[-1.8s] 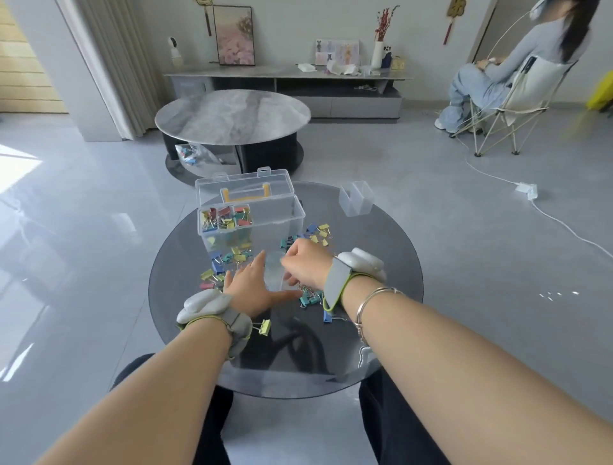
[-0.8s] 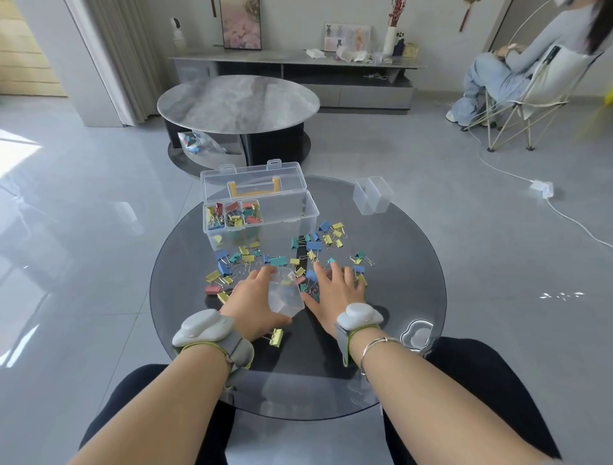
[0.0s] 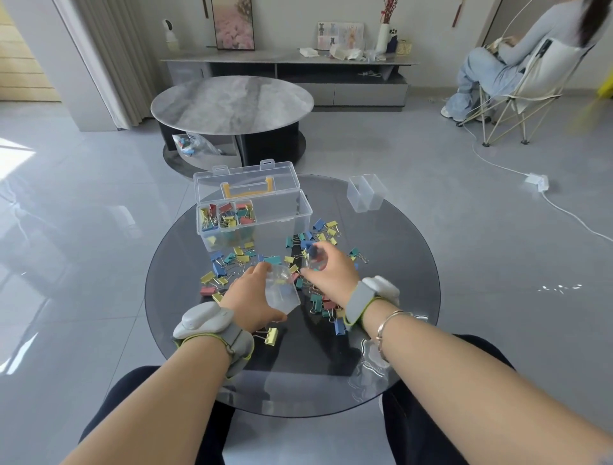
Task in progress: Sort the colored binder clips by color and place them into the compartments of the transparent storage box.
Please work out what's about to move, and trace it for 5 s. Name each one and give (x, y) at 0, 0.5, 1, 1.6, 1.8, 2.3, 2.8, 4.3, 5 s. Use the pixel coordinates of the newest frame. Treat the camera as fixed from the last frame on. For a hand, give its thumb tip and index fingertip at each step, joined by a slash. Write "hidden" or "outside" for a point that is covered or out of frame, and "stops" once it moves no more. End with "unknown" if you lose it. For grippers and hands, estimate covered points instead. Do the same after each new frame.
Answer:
blue binder clip: (312, 253) (281, 295) (284, 295) (285, 295) (285, 295) (285, 295) hidden hidden hidden
right hand: (300, 267)/(308, 245) (292, 275)/(293, 261) (310, 292)/(329, 271) (321, 287)/(321, 271) (316, 292)/(319, 270) (304, 275)/(313, 272) (287, 273)/(291, 277) (295, 273)/(297, 256) (309, 271)/(308, 272)

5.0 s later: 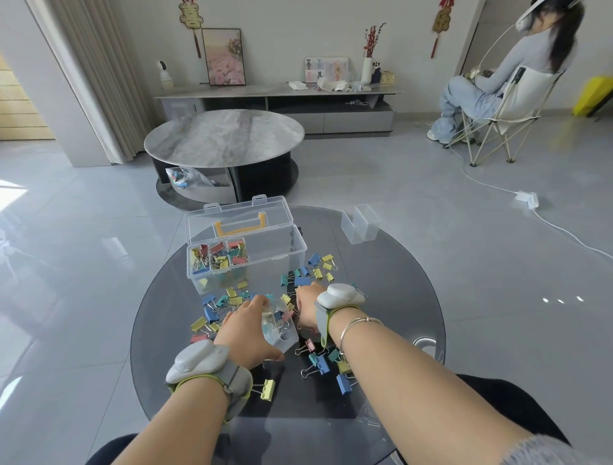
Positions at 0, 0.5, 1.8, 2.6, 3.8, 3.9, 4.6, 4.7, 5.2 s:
small clear plastic compartment cup: (280, 328) (279, 329) (275, 327) (276, 328) (274, 328) (273, 327) (254, 315) stops
left hand: (288, 353)/(268, 300) (288, 353)/(267, 302) (282, 354)/(264, 302) (284, 352)/(267, 303) (285, 355)/(265, 307) (284, 354)/(263, 306) (272, 339)/(247, 300) (270, 343)/(246, 302) (269, 343)/(249, 300)
right hand: (305, 312)/(305, 313) (294, 310)/(295, 313) (284, 309)/(281, 296) (276, 303)/(281, 288) (290, 320)/(285, 311) (297, 319)/(290, 296) (282, 306)/(257, 287) (281, 303)/(266, 290) (266, 302)/(258, 288)

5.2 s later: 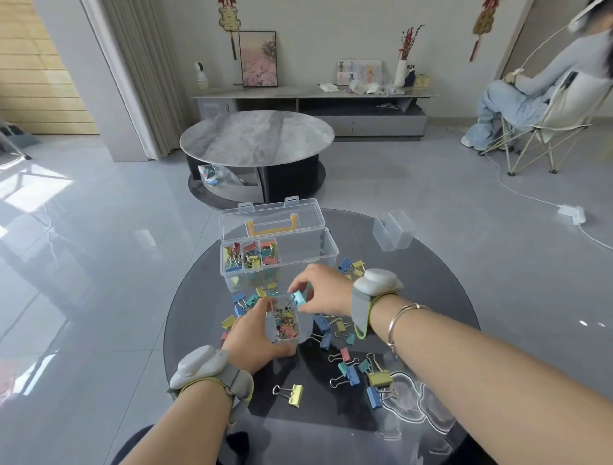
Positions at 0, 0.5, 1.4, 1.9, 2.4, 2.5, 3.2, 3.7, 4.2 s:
small clear plastic compartment cup: (284, 320) (287, 322) (262, 312) (241, 308) (245, 312) (246, 314) (277, 320) (275, 320) (272, 320)
teal binder clip: (299, 298) (284, 300) (263, 309) (241, 305) (243, 309) (245, 311) (276, 317) (273, 321) (269, 322)
teal binder clip: hidden hidden hidden hidden (269, 313) (270, 314) (284, 282) (279, 308) (270, 308)
left hand: (298, 347)/(279, 302) (305, 344)/(282, 302) (280, 336)/(259, 295) (255, 328)/(234, 290) (258, 335)/(238, 293) (261, 336)/(240, 294) (291, 337)/(268, 299) stops
right hand: (298, 306)/(289, 291) (289, 300)/(278, 288) (296, 296)/(290, 277) (261, 316)/(257, 301) (281, 314)/(274, 302) (288, 315)/(281, 305) (290, 294)/(284, 289) (293, 300)/(281, 301) (282, 312)/(278, 310)

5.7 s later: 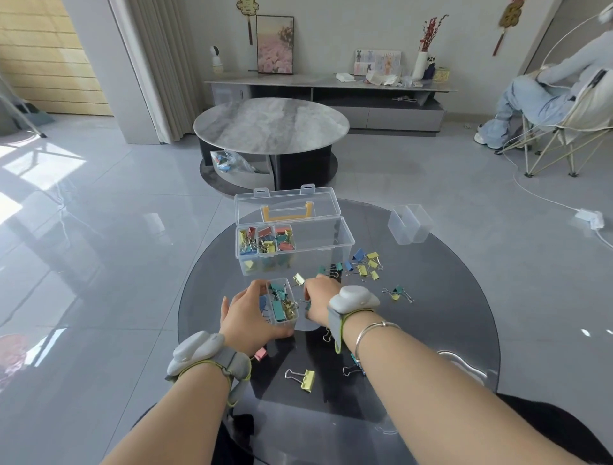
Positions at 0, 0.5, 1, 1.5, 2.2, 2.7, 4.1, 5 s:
small clear plastic compartment cup: (280, 302) (279, 301) (286, 292) (306, 217) (300, 239) hidden (302, 236) (302, 236)
small clear plastic compartment cup: (403, 225) (403, 225) (403, 225) (403, 225) (403, 225) hidden (368, 257) (295, 277)
teal binder clip: (278, 310) (277, 309) (284, 299) (305, 221) (298, 241) hidden hidden hidden
teal binder clip: (279, 291) (275, 292) (281, 282) (304, 207) (297, 232) hidden hidden hidden
left hand: (294, 317)/(270, 282) (293, 317)/(270, 282) (301, 309)/(277, 274) (322, 237)/(296, 200) (315, 258)/(298, 212) (338, 246)/(318, 201) (389, 303)/(340, 242) (308, 298)/(286, 256)
right hand: (313, 305)/(309, 292) (293, 301)/(289, 295) (307, 274)/(304, 267) (321, 219)/(320, 220) (317, 227)/(311, 236) (354, 205)/(350, 213) (388, 237)/(381, 251) (365, 265)/(367, 252)

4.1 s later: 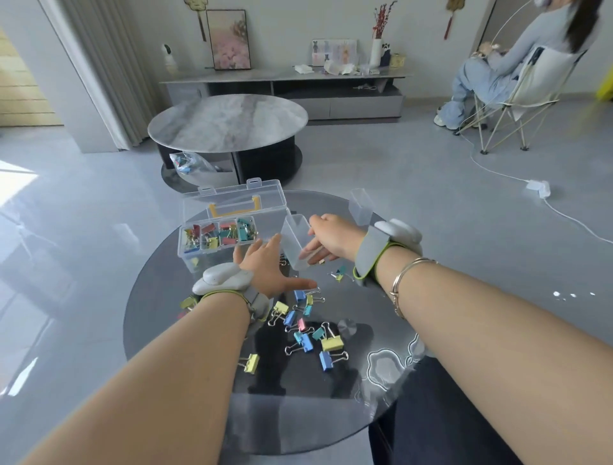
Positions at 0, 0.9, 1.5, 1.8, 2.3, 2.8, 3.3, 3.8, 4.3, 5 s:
small clear plastic compartment cup: (297, 241) (236, 268) (252, 257) (240, 261) (213, 266) (212, 249) (207, 261) (217, 289) (221, 296) (229, 295)
left hand: (319, 281)/(280, 231) (249, 286)/(227, 249) (264, 274)/(247, 237) (251, 279)/(234, 235) (225, 284)/(208, 241) (224, 267)/(203, 225) (222, 281)/(198, 240) (229, 306)/(209, 266) (233, 316)/(213, 275) (243, 318)/(223, 279)
right hand: (313, 220)/(310, 234) (306, 249)/(311, 237) (292, 250)/(299, 237) (282, 275)/(281, 260) (236, 276)/(233, 265) (181, 345)/(180, 311) (240, 311)/(242, 286) (244, 311)/(256, 287) (257, 298)/(269, 290) (253, 296)/(269, 295)

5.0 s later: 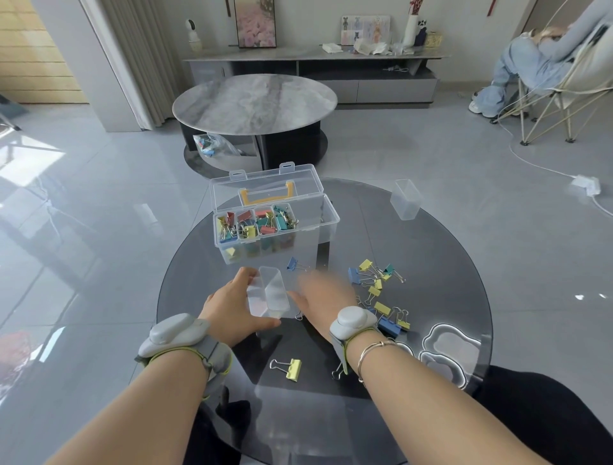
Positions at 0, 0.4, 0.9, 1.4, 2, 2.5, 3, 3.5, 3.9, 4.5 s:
pink binder clip: hidden hidden hidden hidden (279, 284) (269, 308) (271, 309) hidden hidden hidden
blue binder clip: hidden hidden hidden (290, 288) (290, 296) (293, 297) (293, 297) (306, 263) (292, 278) (270, 299)
yellow binder clip: hidden hidden hidden hidden (290, 272) (269, 289) stops
right hand: (291, 294)/(308, 293) (290, 287)/(305, 287) (310, 251)/(316, 273) (290, 247)/(278, 244) (304, 247)/(278, 245) (306, 243)/(288, 236) (311, 307)/(301, 277) (308, 268)/(309, 260) (284, 276)/(278, 268) (299, 269)/(299, 264)

